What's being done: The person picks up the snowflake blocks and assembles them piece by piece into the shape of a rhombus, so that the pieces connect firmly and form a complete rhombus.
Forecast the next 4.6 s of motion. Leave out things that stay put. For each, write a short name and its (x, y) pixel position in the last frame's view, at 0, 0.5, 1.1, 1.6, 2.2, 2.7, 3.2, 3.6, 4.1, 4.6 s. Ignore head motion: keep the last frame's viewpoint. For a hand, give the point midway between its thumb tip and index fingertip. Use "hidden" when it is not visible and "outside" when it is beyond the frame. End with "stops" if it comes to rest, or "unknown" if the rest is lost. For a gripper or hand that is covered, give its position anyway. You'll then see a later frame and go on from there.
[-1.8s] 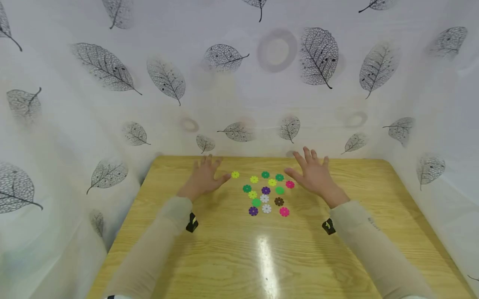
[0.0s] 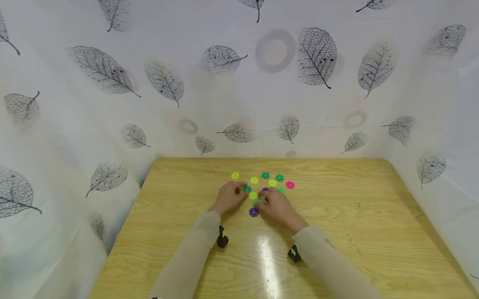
light green snowflake block: (257, 202) (256, 201) (259, 201) (259, 198) (261, 193) (259, 186) stops
right hand: (255, 201) (254, 202) (257, 203) (258, 200) (261, 191) (260, 186) stops

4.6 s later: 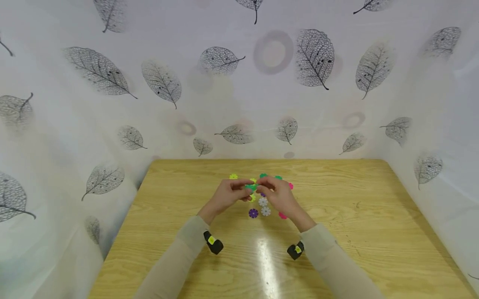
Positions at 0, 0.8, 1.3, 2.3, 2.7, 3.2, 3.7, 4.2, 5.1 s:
dark green snowflake block: (249, 188) (246, 185) (242, 182) (241, 181) (241, 181) (241, 180) (239, 180) (239, 181) (242, 183)
light green snowflake block: (254, 188) (253, 185) (251, 182) (250, 181) (250, 181) (249, 180) (247, 180) (247, 180) (251, 182)
white snowflake block: (263, 201) (263, 201) (263, 201) (262, 201) (262, 201) (262, 200) (263, 193) (264, 185) (259, 181)
left hand: (252, 188) (251, 187) (248, 183) (246, 182) (246, 182) (247, 181) (245, 181) (245, 182) (248, 183)
right hand: (256, 187) (258, 186) (263, 198) (262, 202) (261, 203) (262, 200) (265, 192) (267, 183) (260, 178)

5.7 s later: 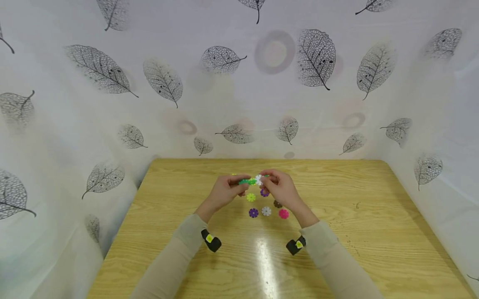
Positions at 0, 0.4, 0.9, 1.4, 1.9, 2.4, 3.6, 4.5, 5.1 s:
purple snowflake block: (264, 193) (264, 193) (264, 193) (264, 193) (264, 193) (264, 193) (264, 192) (265, 191) (264, 181)
right hand: (260, 176) (260, 177) (260, 177) (259, 179) (258, 181) (258, 178) (265, 192) (265, 192) (266, 181)

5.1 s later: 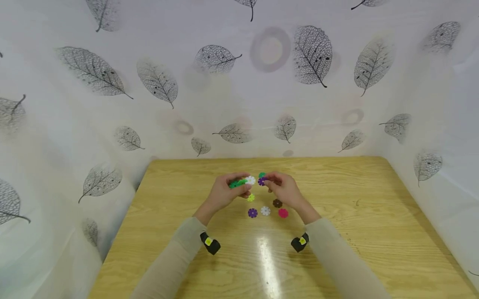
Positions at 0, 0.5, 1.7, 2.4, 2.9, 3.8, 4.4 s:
purple snowflake block: (262, 181) (261, 177) (257, 178) (257, 177) (254, 179) (253, 181) (250, 177)
right hand: (264, 181) (262, 177) (257, 177) (260, 175) (256, 178) (257, 178) (263, 191)

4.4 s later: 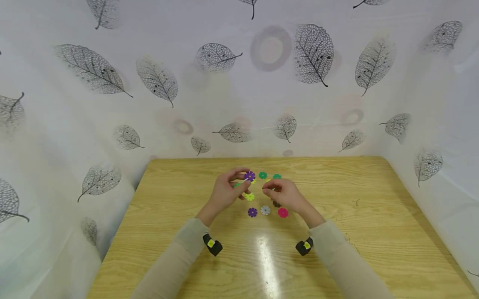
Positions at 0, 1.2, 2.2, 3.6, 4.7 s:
white snowflake block: (265, 210) (266, 209) (267, 206) (264, 180) (258, 179)
right hand: (263, 191) (264, 211) (268, 204) (263, 181) (258, 179)

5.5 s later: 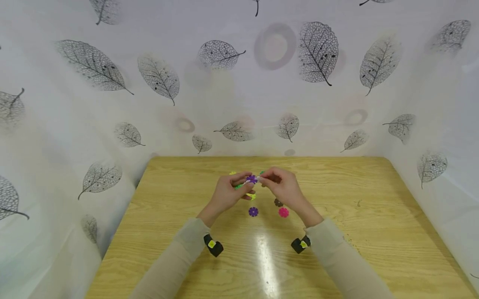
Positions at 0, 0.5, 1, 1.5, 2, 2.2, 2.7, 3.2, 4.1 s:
light green snowflake block: (239, 187) (238, 187) (245, 200) (247, 202) (246, 202) (244, 201) (242, 200) stops
white snowflake block: (245, 184) (245, 183) (246, 189) (248, 195) (246, 194) hidden hidden hidden hidden
purple snowflake block: (252, 179) (251, 179) (250, 182) (248, 183) (245, 182) (243, 181) stops
white snowflake block: (260, 178) (258, 178) (256, 181) (255, 181) (252, 178) stops
right hand: (259, 180) (260, 178) (259, 179) (257, 179) (261, 178) (267, 183) (279, 190) stops

